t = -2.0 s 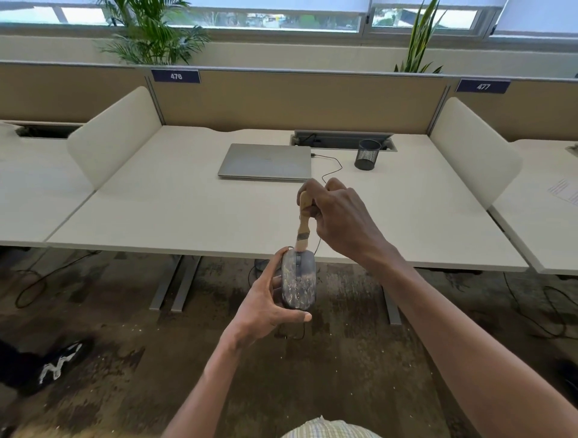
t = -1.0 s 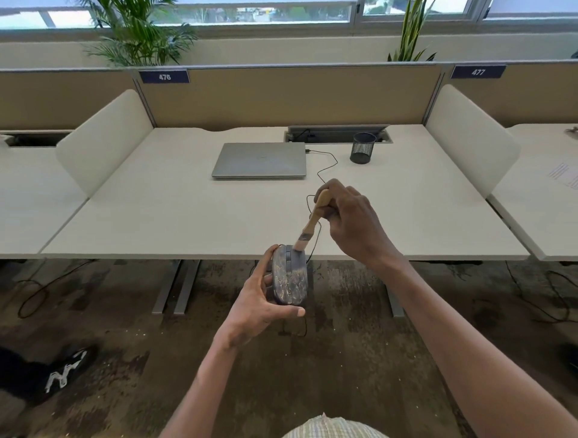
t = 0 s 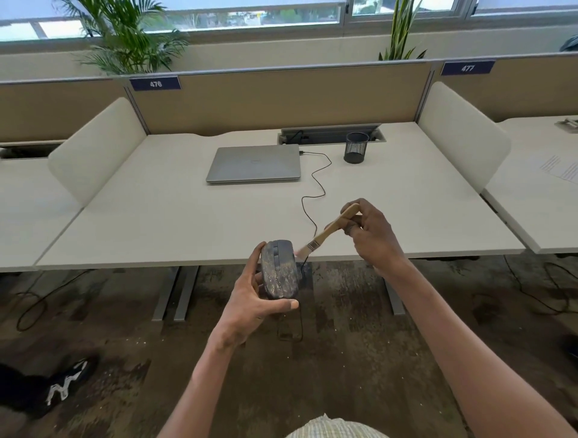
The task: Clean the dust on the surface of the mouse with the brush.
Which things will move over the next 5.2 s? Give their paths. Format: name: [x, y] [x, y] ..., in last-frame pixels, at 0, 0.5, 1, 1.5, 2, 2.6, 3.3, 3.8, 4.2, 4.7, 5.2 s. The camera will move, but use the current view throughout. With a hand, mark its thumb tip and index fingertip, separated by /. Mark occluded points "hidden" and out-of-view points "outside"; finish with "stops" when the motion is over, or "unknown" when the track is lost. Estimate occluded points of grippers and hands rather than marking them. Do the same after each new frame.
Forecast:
small wooden-handled brush: [328, 231] [330, 233] [306, 235] [308, 248] [301, 252] [311, 248] [296, 255] [317, 236] [332, 230] [327, 238] [327, 246]
right hand: [345, 222]/[341, 217] [346, 227]/[346, 220] [320, 224]/[316, 215] [324, 240]/[309, 224] [315, 242]/[302, 227] [326, 238]/[317, 226] [308, 250]/[295, 237] [333, 227]/[332, 220] [353, 230]/[352, 218] [347, 235]/[346, 226] [342, 237]/[345, 233]

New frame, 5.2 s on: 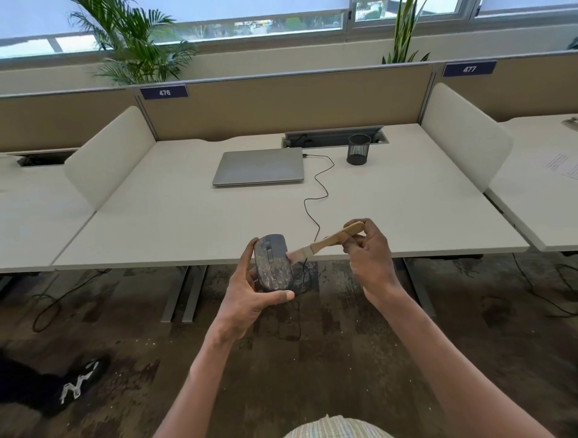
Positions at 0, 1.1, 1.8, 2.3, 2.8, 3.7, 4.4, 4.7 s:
small wooden-handled brush: [326, 242] [288, 235] [283, 238] [285, 238] [297, 224] [302, 220] [285, 230] [277, 233]
left hand: [297, 300]/[263, 237] [304, 293]/[266, 236] [303, 290]/[265, 236] [300, 288]/[263, 235] [298, 286]/[262, 233] stops
right hand: [341, 233]/[343, 228] [304, 231]/[288, 218] [297, 235]/[280, 222] [297, 230]/[284, 221] [310, 217]/[300, 207] [317, 213]/[308, 204] [300, 225]/[288, 213] [295, 231]/[278, 216]

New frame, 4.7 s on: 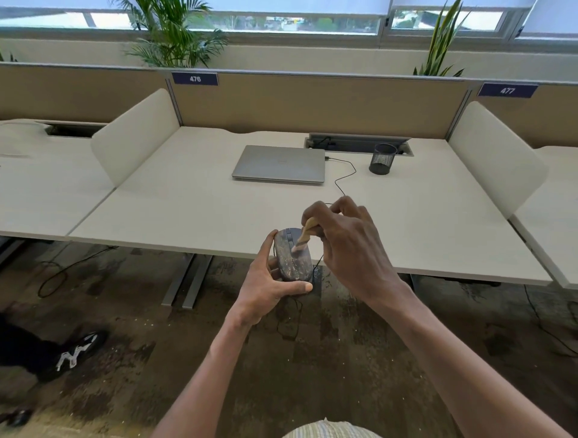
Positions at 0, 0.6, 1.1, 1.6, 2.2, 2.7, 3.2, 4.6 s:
small wooden-handled brush: [304, 236] [320, 238] [330, 232] [332, 244] [351, 218] [348, 246] [332, 235] [315, 242]
right hand: [322, 236]/[308, 219] [335, 234]/[326, 222] [344, 226]/[339, 218] [346, 240]/[339, 230] [367, 215]/[370, 204] [369, 245]/[366, 236] [344, 229]/[338, 219] [333, 240]/[320, 224]

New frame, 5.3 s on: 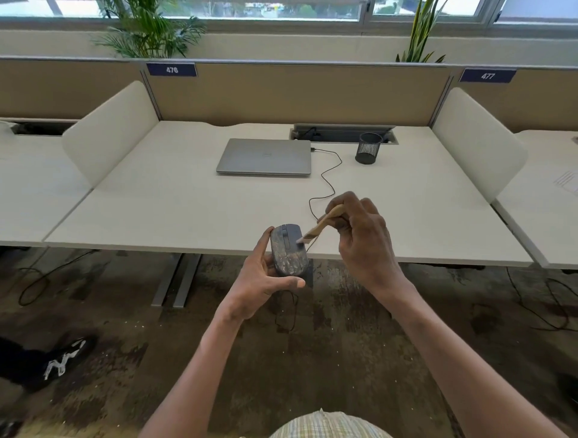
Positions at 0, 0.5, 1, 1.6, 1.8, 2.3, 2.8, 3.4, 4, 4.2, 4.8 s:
gray wired computer mouse: [289, 250] [289, 258] [285, 257] [284, 256] [286, 254] [285, 253] [283, 259] [280, 260] [283, 253] [281, 255] [287, 256]
small wooden-handled brush: [322, 225] [308, 245] [313, 232] [312, 243] [310, 235] [316, 237] [323, 242] [333, 241] [335, 237] [340, 243] [337, 235]
left hand: [307, 286]/[277, 228] [305, 292]/[273, 232] [302, 293]/[269, 234] [303, 291]/[270, 232] [304, 290]/[272, 231] [303, 290]/[271, 230] [303, 296]/[273, 235] [298, 299]/[268, 237] [300, 293]/[270, 231] [300, 295]/[270, 232] [308, 292]/[276, 230]
right hand: [336, 221]/[330, 211] [325, 243]/[311, 230] [330, 227]/[324, 216] [327, 242]/[319, 227] [325, 234]/[318, 215] [329, 231]/[325, 219] [338, 237]/[334, 224] [350, 234]/[346, 225] [352, 233]/[354, 223] [357, 237]/[357, 227] [355, 229]/[354, 219]

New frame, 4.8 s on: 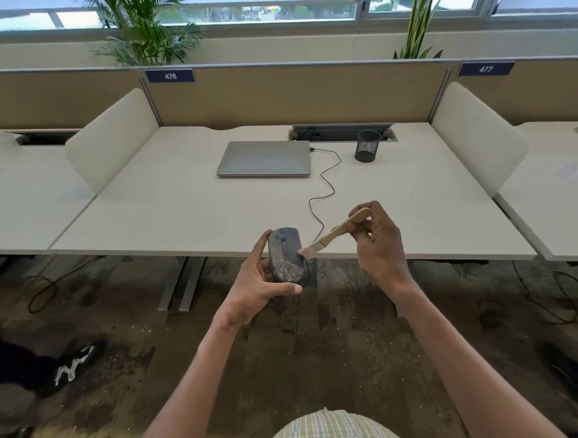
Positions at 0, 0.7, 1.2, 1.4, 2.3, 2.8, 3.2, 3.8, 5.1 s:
gray wired computer mouse: [286, 256] [287, 252] [288, 254] [289, 252] [284, 253] [281, 257] [285, 259] [289, 261] [294, 264]
small wooden-handled brush: [335, 233] [301, 244] [307, 250] [310, 237] [307, 247] [320, 249] [314, 249] [310, 241] [309, 214]
right hand: [353, 227]/[351, 217] [320, 247]/[307, 230] [330, 254]/[313, 238] [328, 239]/[317, 226] [326, 248]/[315, 233] [338, 247]/[331, 235] [329, 248]/[320, 233] [327, 236]/[317, 222] [324, 204]/[314, 193]

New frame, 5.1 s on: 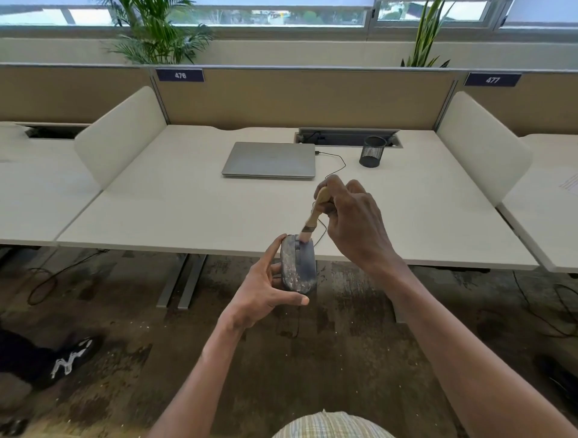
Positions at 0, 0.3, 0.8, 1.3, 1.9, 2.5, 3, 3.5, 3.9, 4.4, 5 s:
gray wired computer mouse: [298, 265] [296, 259] [291, 251] [288, 253] [286, 251] [285, 255] [289, 258] [291, 255] [291, 253] [287, 250] [294, 252]
small wooden-handled brush: [314, 215] [326, 214] [338, 229] [336, 236] [327, 250] [334, 256] [332, 254] [327, 256] [324, 253] [338, 258] [349, 246]
left hand: [312, 301]/[288, 235] [311, 295]/[286, 232] [308, 284]/[278, 226] [304, 287]/[274, 229] [303, 285]/[271, 229] [304, 291]/[272, 233] [307, 295]/[275, 235] [307, 293]/[276, 233] [308, 289]/[275, 230] [302, 286]/[271, 231] [308, 289]/[279, 229]
right hand: [330, 206]/[320, 194] [343, 208]/[334, 199] [358, 228]/[355, 217] [350, 230]/[349, 220] [344, 251]/[337, 236] [352, 260]/[346, 243] [348, 257]/[345, 241] [345, 263]/[340, 242] [338, 260]/[337, 239] [353, 260]/[355, 247] [364, 242]/[366, 237]

